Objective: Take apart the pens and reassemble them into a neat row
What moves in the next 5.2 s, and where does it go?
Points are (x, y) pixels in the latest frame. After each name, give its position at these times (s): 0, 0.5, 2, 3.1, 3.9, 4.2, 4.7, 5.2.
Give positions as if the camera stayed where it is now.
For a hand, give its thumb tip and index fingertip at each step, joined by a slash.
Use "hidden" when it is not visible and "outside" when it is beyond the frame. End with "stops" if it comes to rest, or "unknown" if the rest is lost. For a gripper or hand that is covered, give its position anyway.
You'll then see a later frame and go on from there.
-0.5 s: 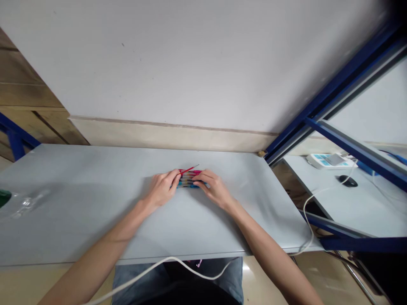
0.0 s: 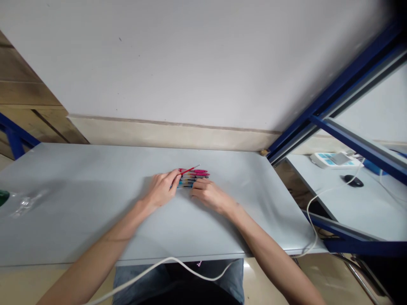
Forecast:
clear pen barrel with red grip: (174, 177) (176, 178) (179, 211) stops
red ink refill: (189, 169) (190, 171) hidden (197, 204) stops
left hand: (179, 176)/(181, 178) (180, 177)/(182, 179) (183, 193)/(182, 191) (187, 191)/(184, 194) (189, 185)/(191, 184) (188, 185)/(193, 180) (179, 186)/(185, 188) (187, 184)/(191, 183)
right hand: (191, 194)/(191, 198) (190, 196)/(193, 201) (184, 202)/(187, 208) (203, 194)/(198, 196) (197, 187)/(196, 186) (197, 182)/(196, 182) (195, 183)/(191, 183) (194, 182)/(189, 179)

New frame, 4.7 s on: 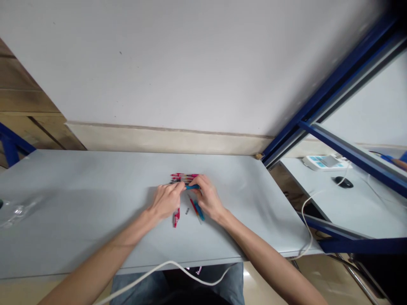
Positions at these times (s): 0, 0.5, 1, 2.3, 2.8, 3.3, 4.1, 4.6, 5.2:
clear pen barrel with blue grip: (179, 188) (180, 187) (180, 187) (164, 181) (169, 184) (168, 184) (172, 187) (175, 194) (169, 207)
blue pen top: (194, 187) (194, 185) (194, 187) (202, 195) (197, 200) (193, 205) (202, 194) (202, 209) (202, 209)
black ink refill: hidden hidden hidden (178, 175) (183, 179) (184, 181) (187, 182) (190, 187) (192, 206)
left hand: (177, 191)/(183, 192) (185, 188)/(188, 188) (184, 186)/(186, 188) (170, 177)/(170, 182) (173, 180)/(174, 185) (174, 182)/(176, 187) (178, 185)/(177, 190) (185, 191)/(184, 195) (174, 189)/(174, 191)
right hand: (193, 187)/(189, 187) (192, 186)/(187, 183) (189, 187)/(185, 181) (193, 189)/(195, 198) (184, 202)/(187, 206) (180, 209)/(182, 210) (197, 192)/(199, 198) (197, 177)/(194, 182) (187, 189)/(194, 199)

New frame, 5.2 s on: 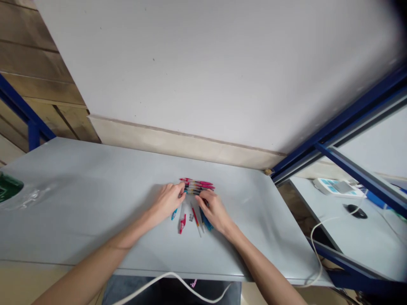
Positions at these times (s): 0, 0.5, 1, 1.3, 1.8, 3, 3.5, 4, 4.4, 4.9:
clear pen barrel with blue grip: (188, 191) (188, 191) (191, 190) (190, 192) (186, 191) (186, 190) (174, 185) (176, 188) stops
blue pen top: hidden (206, 195) (207, 193) (204, 195) (203, 194) (203, 194) (220, 190) (208, 201) (209, 200) (214, 199)
black ink refill: hidden hidden hidden hidden hidden (194, 193) (189, 185) stops
left hand: (182, 193)/(181, 196) (185, 197)/(182, 202) (188, 189)/(195, 189) (190, 193)/(196, 191) (186, 191)/(190, 195) (183, 194)/(190, 195) (177, 184)/(181, 189) (179, 185)/(181, 191) stops
right hand: (196, 196)/(202, 207) (202, 195)/(202, 195) (204, 190)/(201, 194) (205, 190)/(204, 201) (201, 193)/(198, 194) (201, 195)/(196, 197) (214, 186)/(210, 190) (200, 200)/(197, 200) (201, 201)/(198, 203) (195, 213)/(194, 219)

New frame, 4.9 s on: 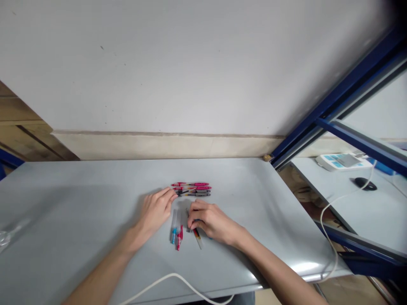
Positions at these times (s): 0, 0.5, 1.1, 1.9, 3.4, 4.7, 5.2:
clear pen barrel with blue grip: (169, 197) (169, 197) (173, 200) (165, 220) (167, 231) stops
blue pen top: (210, 204) (215, 200) (213, 224) stops
black ink refill: (183, 192) (184, 192) (190, 194) (198, 211) (196, 223) stops
black pen top: (202, 195) (202, 195) hidden hidden (198, 199) (197, 192) (195, 188)
left hand: (173, 195)/(174, 201) (173, 195)/(174, 201) (180, 198)/(181, 204) (170, 195)/(169, 197) (174, 201)/(177, 208) (176, 191)/(176, 199) (183, 188)/(183, 192)
right hand: (192, 223)/(191, 230) (212, 199)/(207, 203) (201, 195)/(199, 196) (193, 194)/(196, 202) (196, 193)/(202, 205) (193, 192)/(190, 192) (194, 187)/(191, 188)

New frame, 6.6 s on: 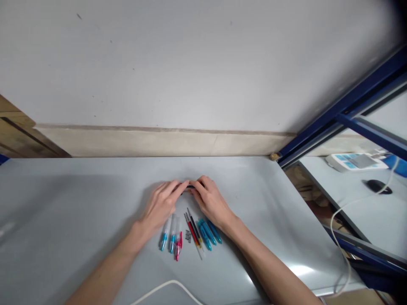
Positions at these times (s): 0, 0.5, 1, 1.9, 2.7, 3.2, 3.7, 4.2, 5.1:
clear pen barrel with black grip: (178, 189) (175, 189) (169, 187) (171, 190) (173, 189) (174, 191) (173, 189) (172, 191) (152, 189)
black pen top: (194, 188) (195, 189) (198, 195) (204, 207) (216, 225) stops
black ink refill: hidden (188, 188) (188, 183) (189, 187) (189, 187) (191, 187) (202, 202) (197, 224) (199, 228)
left hand: (170, 192)/(188, 184) (176, 188)/(180, 190) (173, 185)/(178, 188) (179, 189)/(182, 189) (179, 191)/(182, 191) (180, 191)/(185, 191) (179, 188)/(185, 183) (177, 186)/(179, 187) (161, 186)/(160, 187)
right hand: (195, 190)/(188, 184) (196, 188)/(192, 189) (182, 218)/(182, 224) (191, 211)/(191, 216) (198, 189)/(194, 187) (199, 188)/(196, 184) (201, 185)/(199, 187) (189, 208)/(189, 206) (193, 214)/(189, 218)

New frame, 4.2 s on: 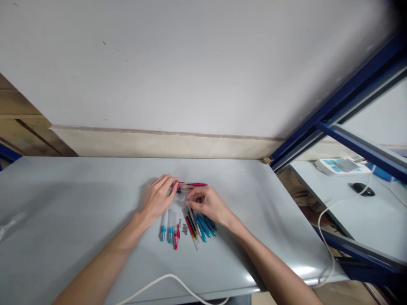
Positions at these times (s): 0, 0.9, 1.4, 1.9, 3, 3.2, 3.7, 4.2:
clear pen barrel with black grip: (172, 187) (153, 185) (154, 231) (159, 234) stops
left hand: (176, 183)/(178, 184) (162, 183)/(160, 184) (165, 199)/(164, 204) (184, 191)/(187, 186) (180, 194)/(183, 198) (178, 193)/(180, 199) (175, 192)/(176, 198) (176, 191)/(176, 199)
right hand: (186, 203)/(187, 201) (190, 210)/(187, 214) (194, 192)/(194, 190) (194, 186)/(193, 189) (196, 190)/(192, 197) (195, 192)/(192, 198) (187, 196)/(184, 192) (187, 196)/(185, 198)

